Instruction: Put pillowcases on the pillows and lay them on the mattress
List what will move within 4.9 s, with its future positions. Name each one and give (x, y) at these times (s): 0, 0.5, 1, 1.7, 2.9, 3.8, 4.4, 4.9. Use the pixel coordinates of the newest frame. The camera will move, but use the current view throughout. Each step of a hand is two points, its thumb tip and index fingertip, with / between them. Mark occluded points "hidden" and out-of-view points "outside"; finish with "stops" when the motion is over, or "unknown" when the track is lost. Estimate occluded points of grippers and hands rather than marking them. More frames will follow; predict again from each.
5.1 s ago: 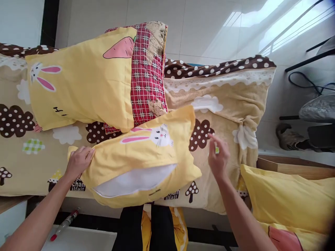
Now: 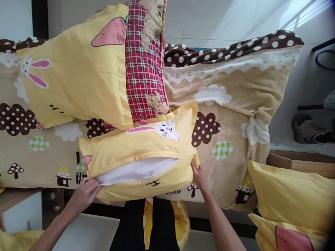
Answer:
pillow in yellow bunny pillowcase: (142, 159) (156, 162) (152, 178) (150, 166) (144, 171) (144, 170) (148, 162) (147, 162)
left hand: (101, 191)/(100, 193) (86, 173)/(89, 171) (81, 162)/(85, 173) (105, 178)/(107, 181) (111, 181)/(110, 181) (103, 175)/(106, 177) (136, 143)/(136, 133) (121, 139)/(122, 132)
right hand: (193, 161)/(192, 163) (210, 168)/(205, 170) (228, 177)/(224, 183) (195, 184)/(193, 188) (183, 185)/(187, 189) (188, 183)/(188, 185) (157, 145)/(160, 135) (163, 140)/(163, 131)

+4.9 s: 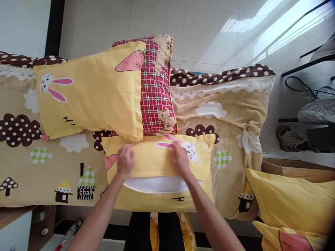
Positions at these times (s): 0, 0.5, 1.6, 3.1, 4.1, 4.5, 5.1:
pillow in yellow bunny pillowcase: (159, 173) (159, 173) (159, 174) (158, 178) stops
right hand: (173, 151)/(172, 143) (205, 150)/(208, 145) (207, 187)/(208, 178) (124, 184)/(121, 177) (117, 182)/(115, 180) (119, 179)/(117, 181) (118, 182)/(116, 186)

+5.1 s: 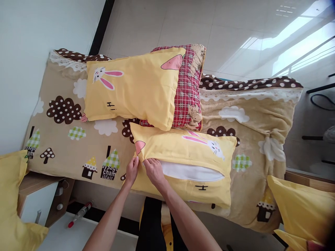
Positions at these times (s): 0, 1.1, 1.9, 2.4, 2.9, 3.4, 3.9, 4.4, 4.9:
left hand: (138, 158)/(138, 164) (142, 161)/(139, 167) (137, 166)/(136, 173) (134, 169)/(133, 172) (132, 166)/(129, 167) (141, 161)/(137, 155) (133, 160)/(126, 155) (151, 158)/(146, 149) (162, 153)/(161, 144)
right hand: (146, 163)/(144, 166) (142, 163)/(139, 160) (176, 178)/(173, 177) (198, 185)/(197, 188) (231, 187)/(229, 189) (235, 181)/(234, 178) (230, 179)/(233, 177) (225, 171)/(227, 167) (192, 157)/(194, 146)

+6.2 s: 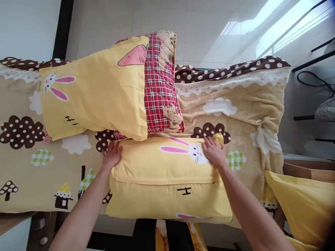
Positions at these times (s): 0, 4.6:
left hand: (120, 145)/(118, 140) (104, 168)/(108, 171)
right hand: (202, 143)/(203, 138) (222, 176)/(218, 178)

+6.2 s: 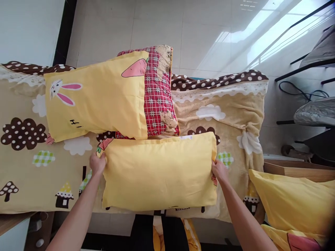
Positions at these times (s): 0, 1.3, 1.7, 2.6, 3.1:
left hand: (103, 150)/(100, 149) (122, 143)/(118, 137) (146, 169)/(146, 158) (154, 170)/(154, 161) (154, 168)/(154, 158)
right hand: (213, 154)/(212, 161) (205, 144)/(203, 137) (176, 165)/(176, 153) (171, 179)/(169, 170) (209, 180)/(210, 172)

